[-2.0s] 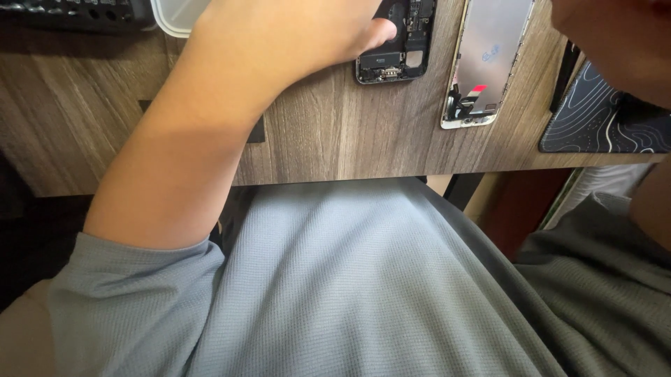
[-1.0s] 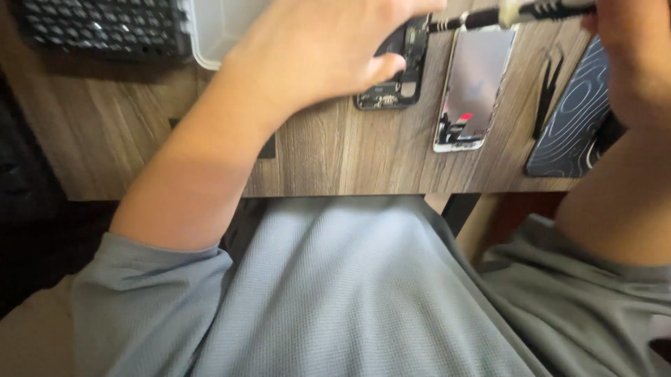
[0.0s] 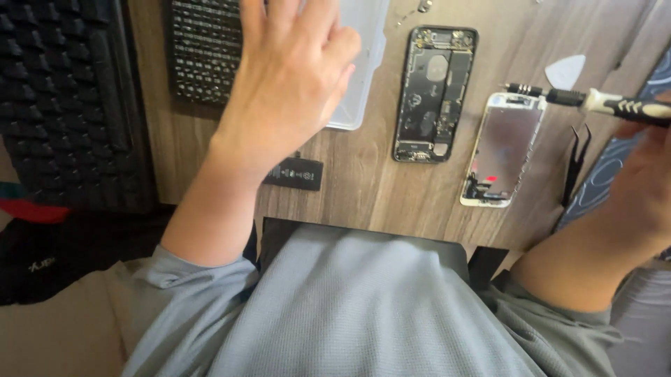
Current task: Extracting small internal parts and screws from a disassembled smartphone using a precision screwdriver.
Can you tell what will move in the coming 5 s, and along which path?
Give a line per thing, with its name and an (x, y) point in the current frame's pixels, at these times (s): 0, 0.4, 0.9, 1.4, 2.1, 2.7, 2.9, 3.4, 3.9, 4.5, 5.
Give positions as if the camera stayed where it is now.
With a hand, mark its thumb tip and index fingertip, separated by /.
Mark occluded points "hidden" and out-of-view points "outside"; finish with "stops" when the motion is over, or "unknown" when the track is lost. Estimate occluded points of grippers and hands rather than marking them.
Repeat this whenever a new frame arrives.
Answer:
black and white precision screwdriver: (608, 104) (595, 119) (493, 141) (439, 110) (424, 116) (497, 172) (492, 144) (522, 181) (531, 205) (536, 217) (529, 203)
left hand: (345, 60)/(332, 56) (344, 29)/(336, 43) (353, 23)/(349, 31) (348, 26)/(344, 23) (340, 22)/(341, 13) (343, 19)/(340, 45) (350, 35)/(348, 66) (379, 98)/(381, 90) (378, 95)/(380, 90) stops
right hand: (668, 115)/(637, 128) (664, 132)/(626, 137) (514, 169)/(552, 174) (446, 131)/(457, 140) (425, 141)/(417, 149) (510, 165)/(536, 212) (554, 162)/(571, 165) (499, 115)/(427, 145) (571, 214)/(557, 226) (625, 258)/(642, 253) (624, 249)/(600, 240)

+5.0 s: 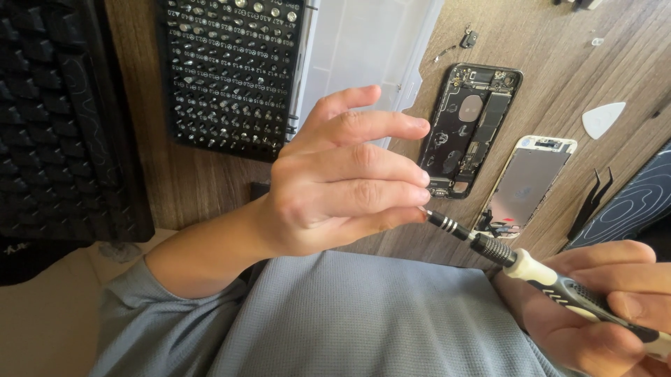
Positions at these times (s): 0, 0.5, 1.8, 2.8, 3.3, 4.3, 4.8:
black and white precision screwdriver: (548, 279) (593, 275) (527, 243) (534, 218) (559, 198) (573, 183) (591, 179)
left hand: (426, 208)/(422, 198) (454, 199)/(454, 192) (484, 186)/(495, 166) (479, 182)/(499, 166) (459, 186)/(474, 178) (458, 189)/(467, 185) (453, 183)/(492, 179)
right hand: (643, 357)/(615, 330) outside/(642, 345) (565, 274)/(571, 285) (534, 259)/(568, 260) (556, 215)/(583, 195) (577, 198)/(599, 136) (613, 191)/(647, 147)

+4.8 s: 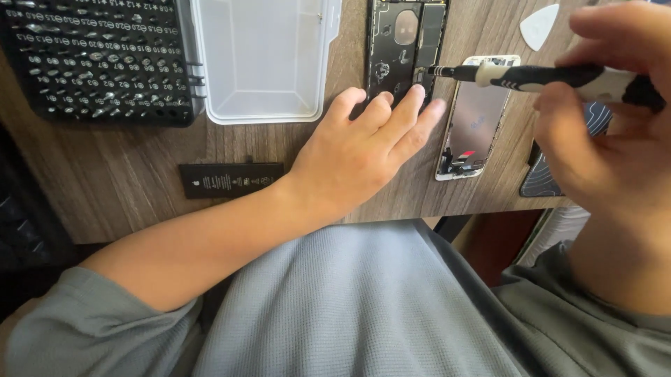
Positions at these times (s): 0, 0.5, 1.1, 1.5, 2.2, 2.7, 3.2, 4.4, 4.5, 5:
black and white precision screwdriver: (533, 79) (527, 96) (527, 102) (578, 119) (540, 135) (542, 137) (540, 139) (527, 121) (531, 109) (524, 96)
left hand: (398, 122)/(436, 107) (397, 109)/(456, 89) (408, 110)/(454, 89) (415, 126)/(404, 112) (418, 119)/(404, 111) (416, 110)/(411, 111) (417, 113)/(411, 115) (389, 96)/(406, 52) (393, 96)/(411, 42) (419, 107)/(417, 44)
right hand: (556, 87)/(582, 25) (546, 105)/(574, 58) (551, 112)/(580, 72) (653, 137)/(642, 104) (599, 134)/(619, 100) (609, 137)/(627, 102) (606, 139)/(627, 106) (567, 132)/(588, 112) (565, 118)/(586, 94) (551, 105)/(578, 70)

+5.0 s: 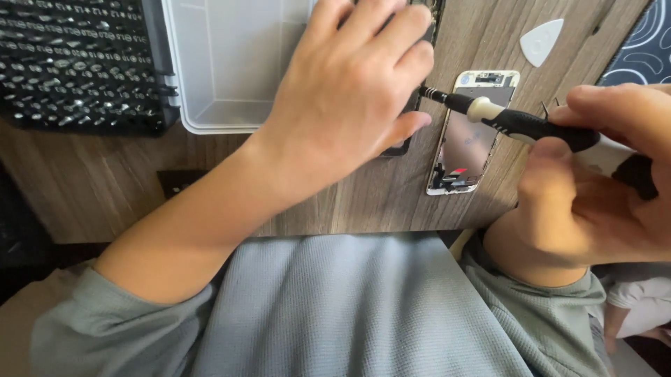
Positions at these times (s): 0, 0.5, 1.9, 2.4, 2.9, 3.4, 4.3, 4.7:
black and white precision screwdriver: (522, 124) (505, 135) (503, 132) (504, 131) (493, 123) (496, 122) (498, 114) (500, 114)
left hand: (415, 124)/(413, 61) (426, 107)/(405, 58) (411, 38)/(405, 43) (411, 37)/(404, 44) (409, 37)/(405, 40) (409, 37)/(405, 38) (409, 34)/(405, 46) (407, 35)/(404, 47)
right hand: (550, 136)/(581, 100) (537, 145)/(562, 132) (529, 145)/(556, 130) (535, 142)/(558, 128) (534, 115)/(549, 115) (554, 106)/(568, 110) (516, 103)/(549, 103) (519, 102)/(559, 96)

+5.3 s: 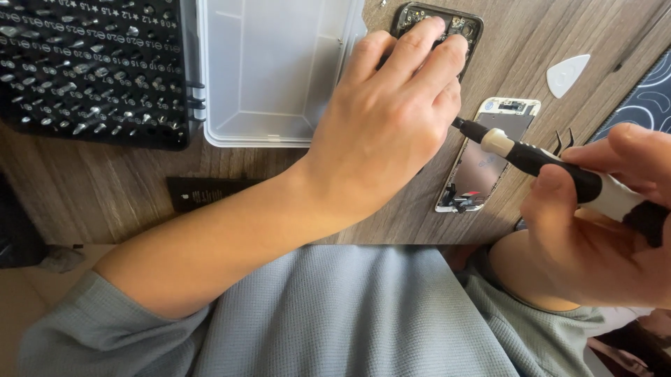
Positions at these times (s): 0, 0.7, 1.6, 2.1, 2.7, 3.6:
black and white precision screwdriver: (535, 160) (533, 164) (531, 159) (536, 157) (573, 167) (585, 209)
left hand: (455, 69)/(443, 83) (450, 68)/(448, 75) (453, 71)/(445, 82) (457, 70)/(446, 77) (454, 73)/(445, 90) (489, 145)/(465, 160)
right hand: (559, 150)/(626, 136) (560, 154)/(627, 137) (564, 146)/(610, 135) (575, 146)/(627, 126) outside/(618, 191) outside/(644, 251)

